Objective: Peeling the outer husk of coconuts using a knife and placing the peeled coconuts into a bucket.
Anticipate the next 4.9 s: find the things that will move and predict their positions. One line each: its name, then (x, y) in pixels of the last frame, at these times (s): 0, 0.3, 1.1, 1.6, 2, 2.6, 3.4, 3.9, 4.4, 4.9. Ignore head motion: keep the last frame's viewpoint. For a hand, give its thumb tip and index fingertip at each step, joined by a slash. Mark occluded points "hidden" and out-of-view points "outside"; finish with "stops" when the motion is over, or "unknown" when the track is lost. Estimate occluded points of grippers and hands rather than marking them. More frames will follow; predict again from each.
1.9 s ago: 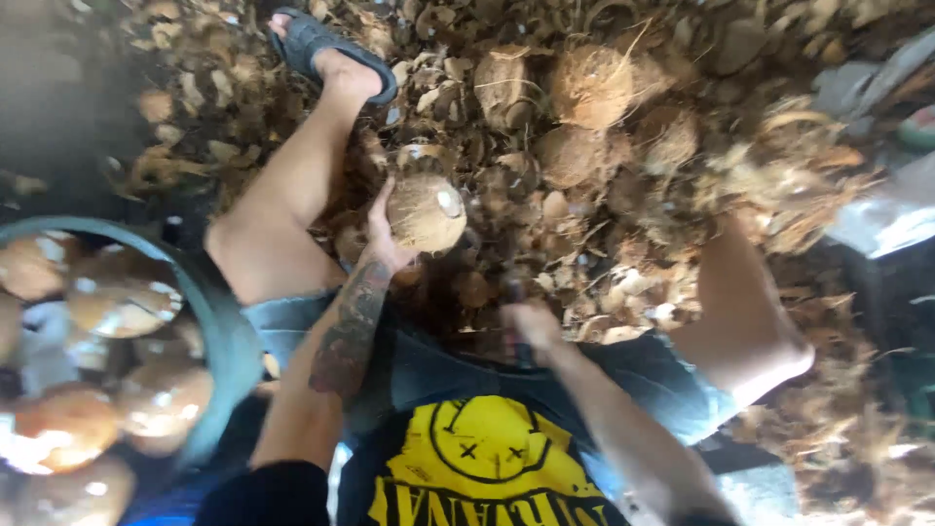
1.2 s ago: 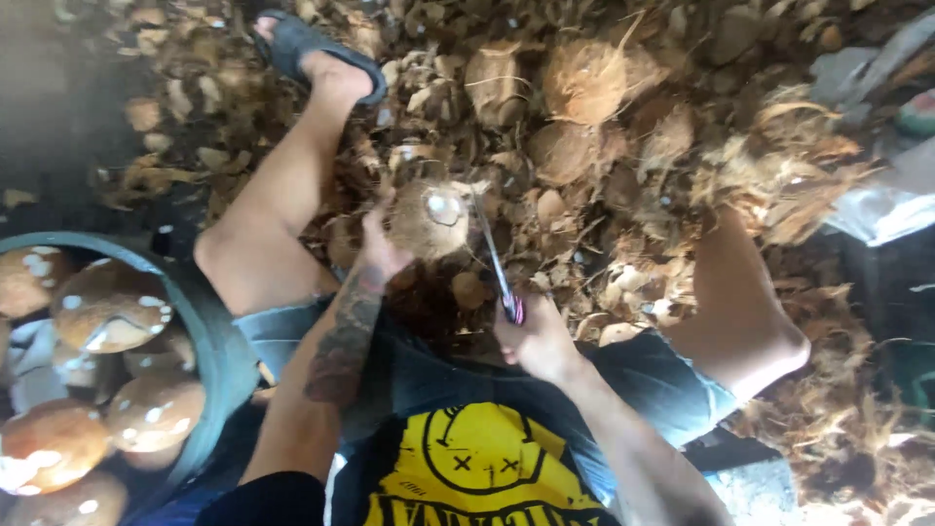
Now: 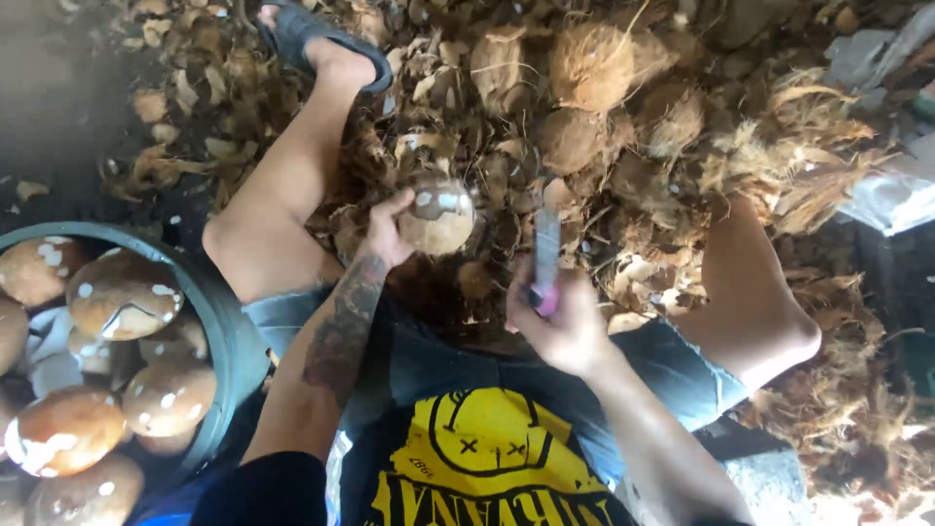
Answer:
curved knife with purple handle: (546, 251) (760, 440) (498, 283) (473, 256) (720, 400) (627, 230) (509, 282) (674, 406) (684, 317) (576, 237)
small brown coconut with white spots: (435, 215) (427, 218) (415, 207) (419, 208) (417, 214) (411, 205) (420, 192) (415, 206) (420, 210) (417, 215)
left hand: (406, 183)/(419, 188) (412, 196)/(428, 193) (376, 164)/(410, 163) (397, 180)/(414, 184) (396, 185)/(419, 190) (374, 179)/(404, 178) (396, 173)/(402, 168) (386, 169)/(403, 173) (391, 185)/(411, 184) (385, 184)/(409, 185)
right hand: (511, 308)/(512, 315) (513, 306)/(522, 315) (489, 311)/(493, 322) (495, 311)/(497, 332) (457, 258)/(461, 258) (501, 304)/(510, 309) (501, 300)/(499, 300) (497, 299)/(500, 304) (498, 294)/(497, 297) (534, 294)/(527, 300)

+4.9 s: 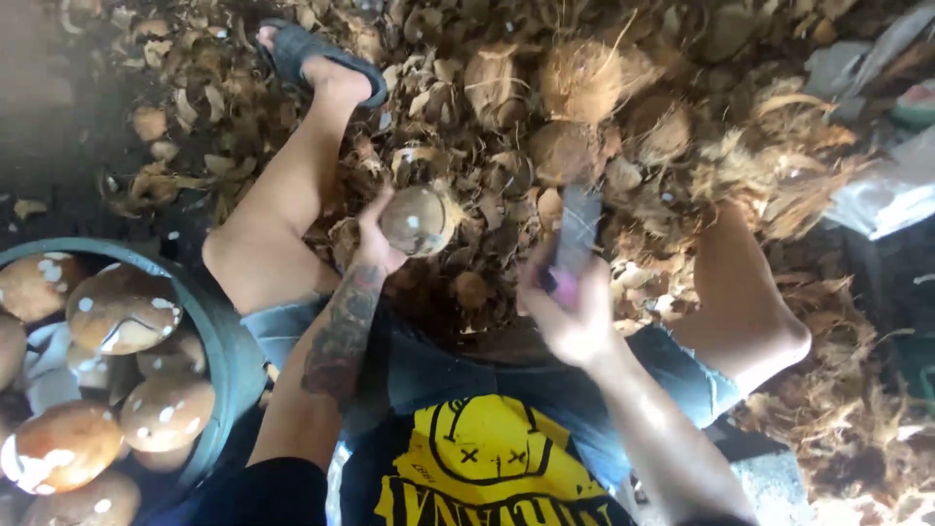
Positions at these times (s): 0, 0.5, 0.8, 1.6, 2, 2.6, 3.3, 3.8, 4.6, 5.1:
curved knife with purple handle: (576, 238) (514, 224) (473, 254) (761, 221) (482, 242) (483, 258) (497, 263) (475, 260) (487, 238) (477, 261)
small brown coconut with white spots: (418, 221) (407, 202) (425, 208) (417, 208) (429, 202) (432, 221) (426, 227) (434, 222) (436, 236) (437, 226)
left hand: (386, 190)/(410, 191) (378, 174)/(406, 176) (409, 192)/(414, 194) (395, 186)/(408, 186) (405, 170)/(424, 167) (407, 185)/(421, 191) (410, 190)/(420, 192) (411, 184)/(428, 190) (413, 203)/(442, 202) (427, 193)/(437, 194)
right hand: (535, 295)/(529, 301) (509, 288)/(508, 307) (479, 295)/(482, 310) (541, 276)/(553, 274) (494, 316)/(498, 322) (499, 314)/(500, 319) (505, 321)/(509, 334) (488, 317)/(491, 324) (502, 315)/(508, 328) (485, 323)/(491, 329)

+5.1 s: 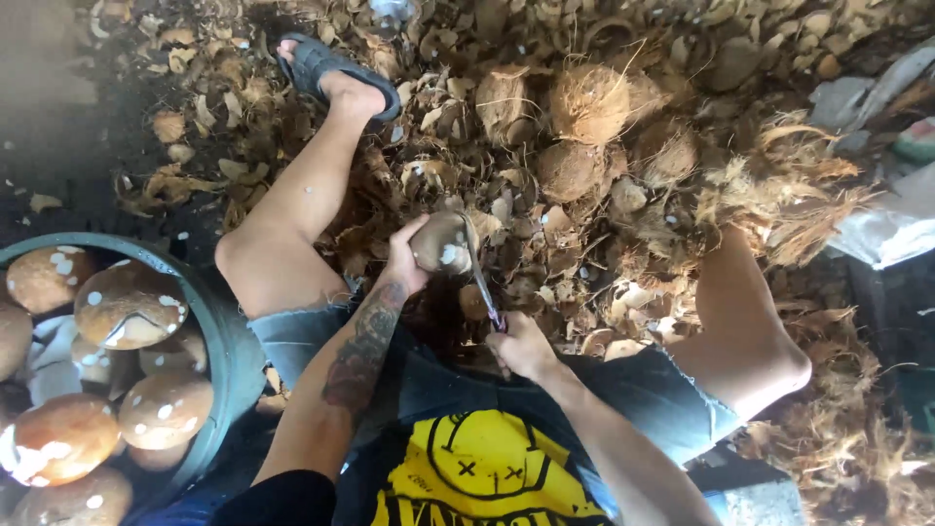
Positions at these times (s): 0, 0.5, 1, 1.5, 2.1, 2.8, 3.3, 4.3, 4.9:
curved knife with purple handle: (481, 281) (593, 446) (460, 265) (509, 239) (506, 253) stops
small brown coconut with white spots: (443, 244) (427, 221) (424, 218) (433, 226) (466, 261) (468, 232) (126, 307) (17, 356) (20, 371)
left hand: (436, 211)/(445, 212) (400, 202)/(413, 197) (393, 197)/(411, 200) (399, 199)/(427, 205) (469, 240)/(467, 234) (445, 194)/(457, 189) (166, 310)/(91, 275) outside outside/(64, 171)
right hand: (486, 343)/(491, 349) (489, 331)/(494, 332) (473, 319)/(479, 323) (508, 299)/(528, 280) (520, 218)/(512, 228) (496, 179)/(482, 212) (162, 282)/(142, 250) (108, 346)/(16, 305) (301, 106)/(271, 83)

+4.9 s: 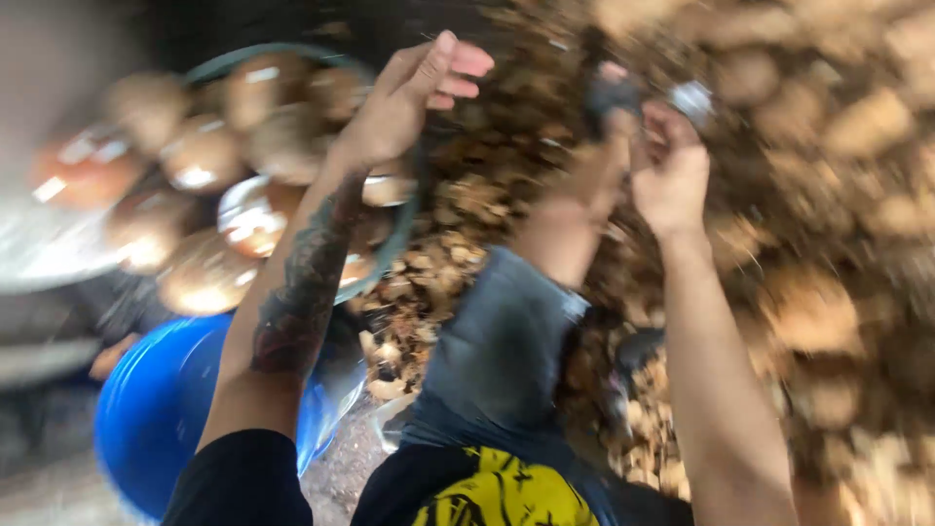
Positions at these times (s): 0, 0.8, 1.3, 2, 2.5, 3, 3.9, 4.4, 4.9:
curved knife with purple handle: (628, 373) (623, 354) (687, 427) (874, 490) (665, 391) (641, 366) (724, 365) stops
fibrous tan coconut: (724, 247) (724, 247) (704, 245) (659, 308) (623, 304) (612, 285) (650, 350) (667, 375) (715, 417)
left hand: (447, 44)/(487, 68) (694, 255)/(684, 231) (730, 262)/(729, 241) (652, 254)/(667, 278) (615, 263)/(625, 276) (603, 251)/(609, 271) (659, 292)/(664, 329) (696, 335)/(684, 359) (738, 419)/(739, 385)
right hand: (636, 143)/(637, 113) (600, 426)/(603, 416) (666, 466)/(654, 440) (715, 476)/(727, 487) (615, 425)/(608, 436) (605, 410)/(598, 407) (679, 372)/(697, 357) (804, 368)/(749, 404) outside/(900, 422)

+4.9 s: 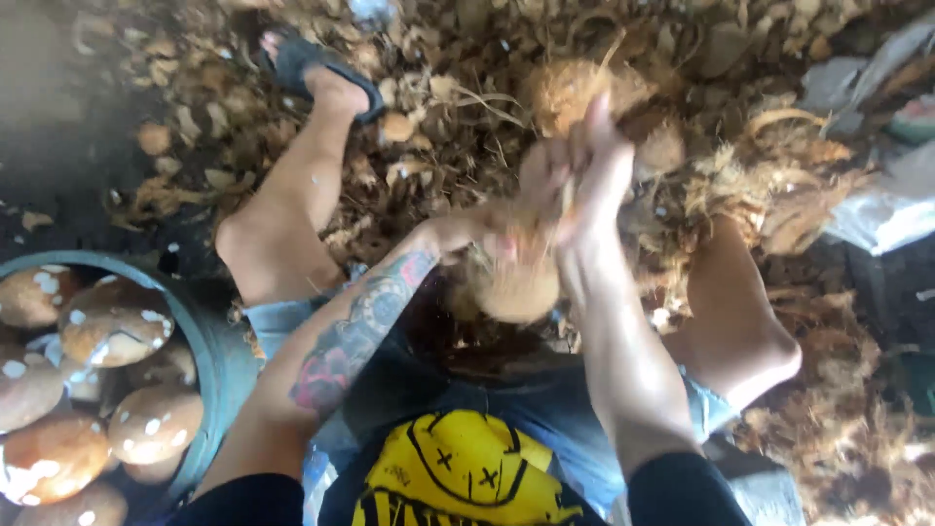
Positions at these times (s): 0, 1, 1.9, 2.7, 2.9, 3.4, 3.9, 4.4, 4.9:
curved knife with purple handle: (523, 211) (523, 211) (518, 220) (440, 286) (484, 312) (461, 283) (452, 282) (465, 301) (450, 290)
fibrous tan coconut: (513, 275) (486, 279) (411, 199) (435, 232) (431, 234) (431, 228) (414, 220) (427, 222) (432, 231)
left hand: (533, 259)/(542, 218) (501, 224)/(534, 227) (348, 171)/(392, 160) (409, 204)/(421, 208) (415, 204)/(428, 206) (415, 196)/(424, 197) (371, 191)/(411, 183) (384, 190)/(413, 192) (404, 197)/(431, 202)
right hand: (601, 107)/(589, 174) outside (530, 308)/(538, 272) (479, 342)/(483, 355) (489, 358)/(495, 378) (473, 359)/(476, 375) (489, 345)/(492, 355) (489, 350)/(489, 363) (479, 346)/(487, 359)

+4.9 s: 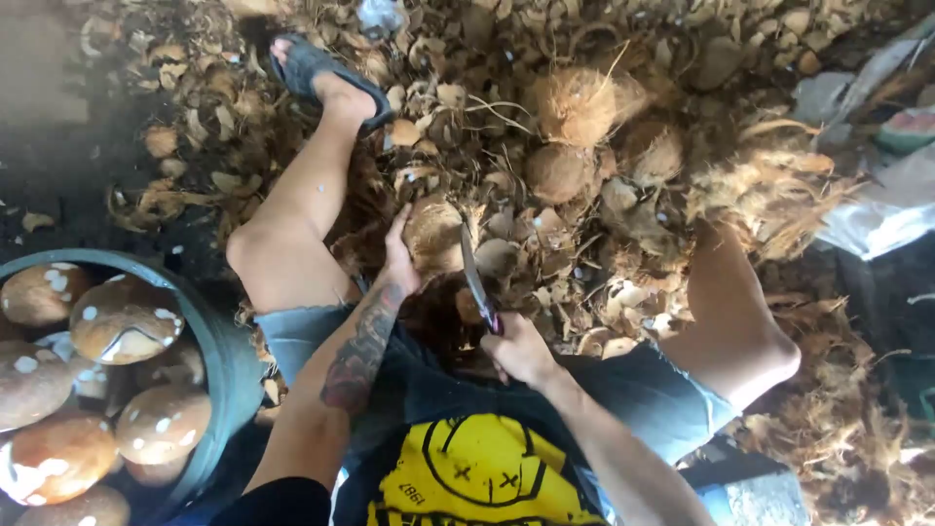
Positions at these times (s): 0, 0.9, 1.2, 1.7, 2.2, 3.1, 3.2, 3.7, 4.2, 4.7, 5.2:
curved knife with purple handle: (473, 278) (592, 435) (499, 284) (483, 273) (496, 290) (591, 263) (745, 388) (672, 269) (591, 261) (569, 255) (522, 258)
left hand: (411, 199)/(437, 205) (408, 195)/(440, 196) (403, 194)/(437, 198) (394, 195)/(422, 196) (415, 206)/(432, 212) (412, 204)/(412, 200) (415, 204)/(414, 203) (416, 205)/(421, 204) (405, 205)/(439, 213) (388, 196)/(424, 197) (372, 193)/(419, 187)
right hand: (484, 345)/(492, 359) (542, 397)/(530, 405) (509, 360)/(512, 371) (499, 340)/(504, 358) (505, 331)/(504, 336) (522, 326)/(521, 335) (513, 328)/(517, 320) (518, 317)/(519, 327) (532, 309)/(528, 319) (532, 303)/(529, 326) (509, 327)/(506, 332)

